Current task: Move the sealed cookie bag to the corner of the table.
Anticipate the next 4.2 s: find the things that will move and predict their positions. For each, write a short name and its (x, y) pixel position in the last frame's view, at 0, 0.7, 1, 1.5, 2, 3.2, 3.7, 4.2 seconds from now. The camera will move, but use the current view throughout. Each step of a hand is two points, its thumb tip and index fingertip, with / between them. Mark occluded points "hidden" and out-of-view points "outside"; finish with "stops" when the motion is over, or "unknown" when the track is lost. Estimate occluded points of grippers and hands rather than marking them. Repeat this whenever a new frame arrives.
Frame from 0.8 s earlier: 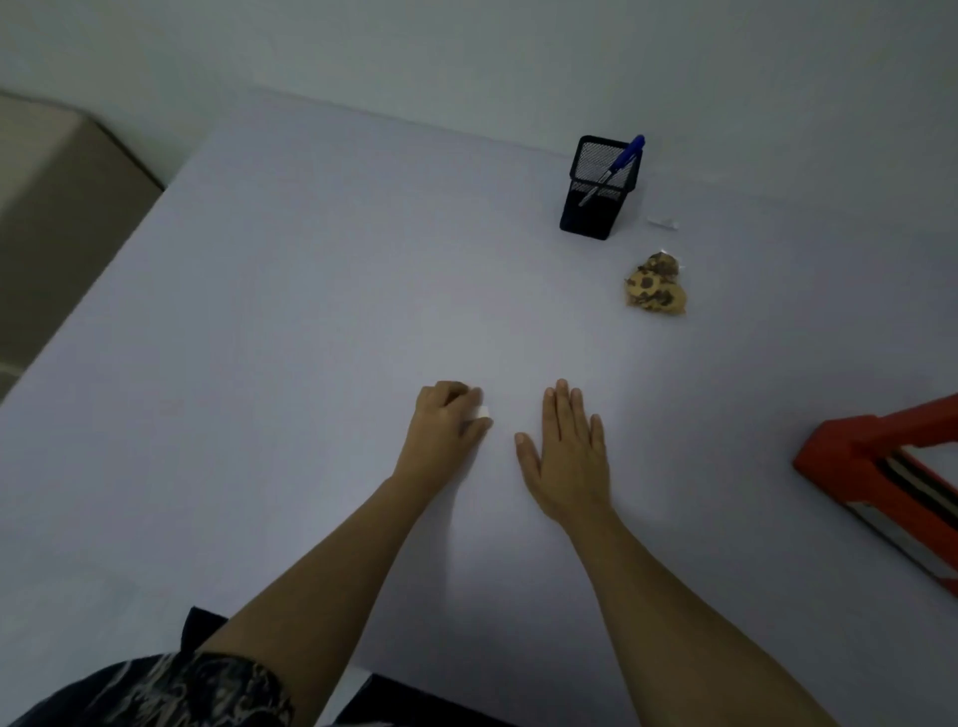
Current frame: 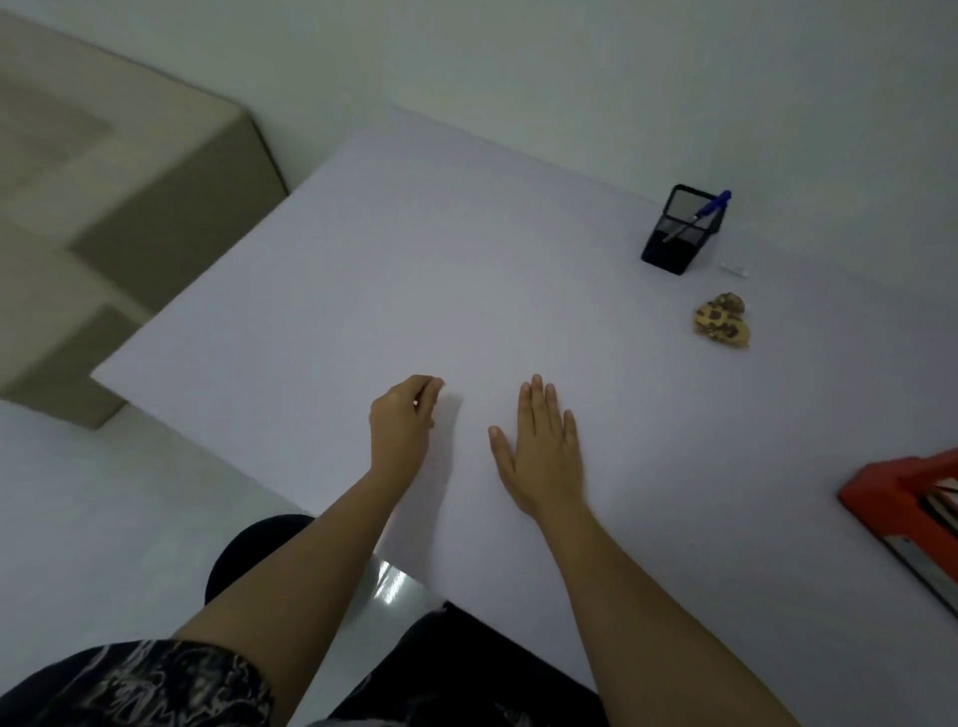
small whitish plastic scrap: (381, 475) (167, 570) hidden hidden hidden hidden hidden hidden
left hand: (425, 384)/(430, 388) (159, 573)/(170, 556) (127, 621)/(138, 617) (207, 597)/(214, 594) (268, 575)/(269, 574) outside/(13, 486) (482, 441)/(482, 387) (883, 473)/(852, 431)
right hand: (491, 432)/(524, 385) (202, 670)/(255, 554) (183, 645)/(246, 570) (286, 553)/(310, 517) (316, 541)/(327, 517) (84, 511)/(147, 453) (680, 562)/(768, 528) outside

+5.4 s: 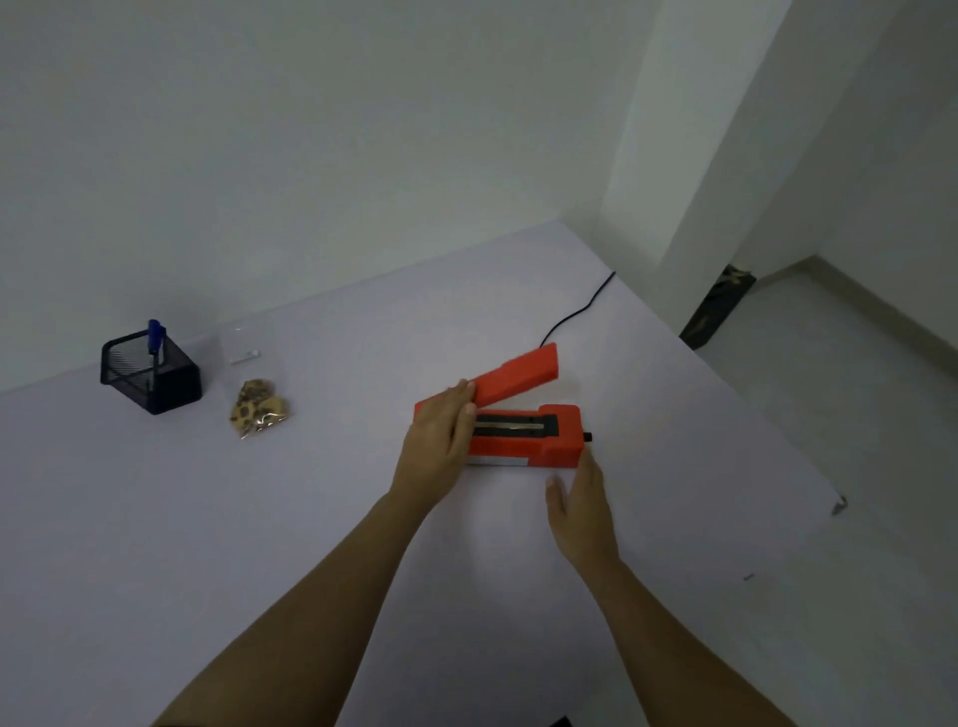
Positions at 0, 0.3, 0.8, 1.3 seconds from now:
red heat sealer: (504, 433) (508, 426) (475, 376) (435, 290)
left hand: (469, 407)/(469, 383) (456, 396)/(459, 384) (392, 371)/(406, 380) (362, 283)/(377, 302)
right hand: (550, 477)/(582, 445) (557, 466)/(584, 431) (530, 388)/(546, 350) (485, 302)/(497, 265)

